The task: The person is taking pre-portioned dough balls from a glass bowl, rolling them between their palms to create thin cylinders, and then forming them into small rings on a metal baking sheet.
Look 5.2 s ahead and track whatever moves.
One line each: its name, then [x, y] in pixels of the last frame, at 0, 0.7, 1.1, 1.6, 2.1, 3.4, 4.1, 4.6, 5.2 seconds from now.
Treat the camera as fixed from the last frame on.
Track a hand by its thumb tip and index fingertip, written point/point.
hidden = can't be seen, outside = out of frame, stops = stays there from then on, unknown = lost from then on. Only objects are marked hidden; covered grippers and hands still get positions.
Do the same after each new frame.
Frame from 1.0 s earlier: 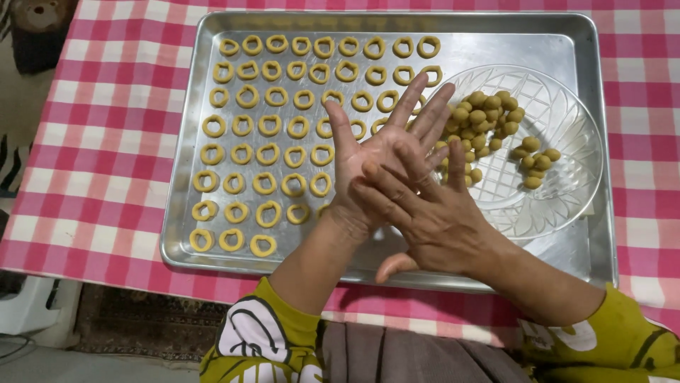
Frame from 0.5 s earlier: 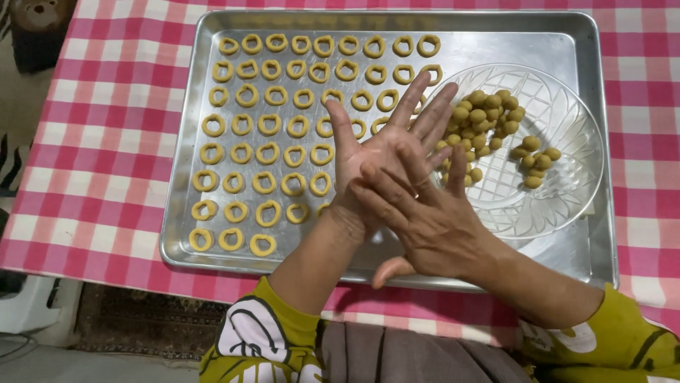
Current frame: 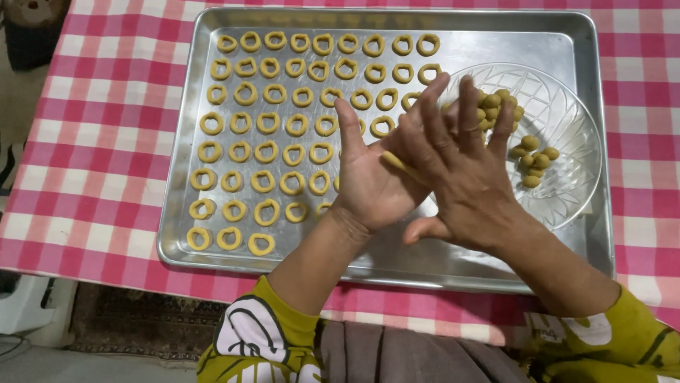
yellow dough piece: [397, 163] hidden hidden [406, 171] hidden [383, 186] [404, 163] [420, 144] [439, 138]
left hand: [336, 96]/[448, 78] [326, 97]/[427, 73] [327, 94]/[433, 74] [335, 96]/[446, 80] [328, 98]/[439, 71] [320, 92]/[429, 69] [448, 137]/[470, 140] [415, 119]/[411, 106] [436, 129]/[430, 113]
right hand: [403, 244]/[404, 122] [373, 279]/[355, 176] [374, 284]/[354, 182] [404, 236]/[410, 114] [388, 254]/[380, 142] [378, 272]/[357, 180] [460, 142]/[461, 127] [426, 169]/[435, 144] [461, 129]/[461, 115]

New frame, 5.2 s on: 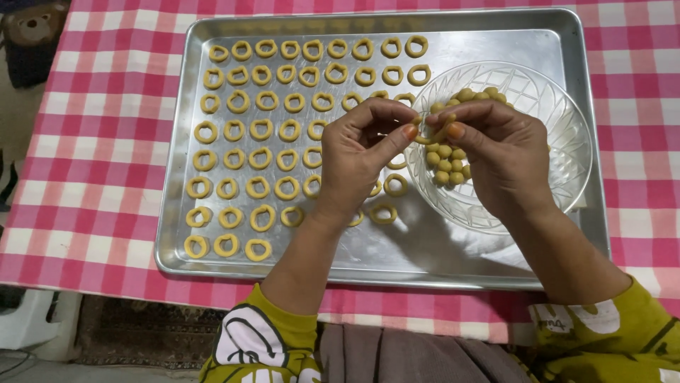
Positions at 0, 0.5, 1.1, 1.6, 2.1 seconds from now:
yellow dough piece: [424, 136] [429, 139] [353, 191] [289, 247] [287, 244]
left hand: [420, 127]/[413, 112] [427, 135]/[426, 123] [356, 194]/[350, 184] [286, 249]/[284, 236] [275, 233]/[276, 221]
right hand: [445, 127]/[445, 113] [431, 129]/[433, 116] [361, 188]/[366, 182] [308, 246]/[307, 239] [301, 232]/[304, 233]

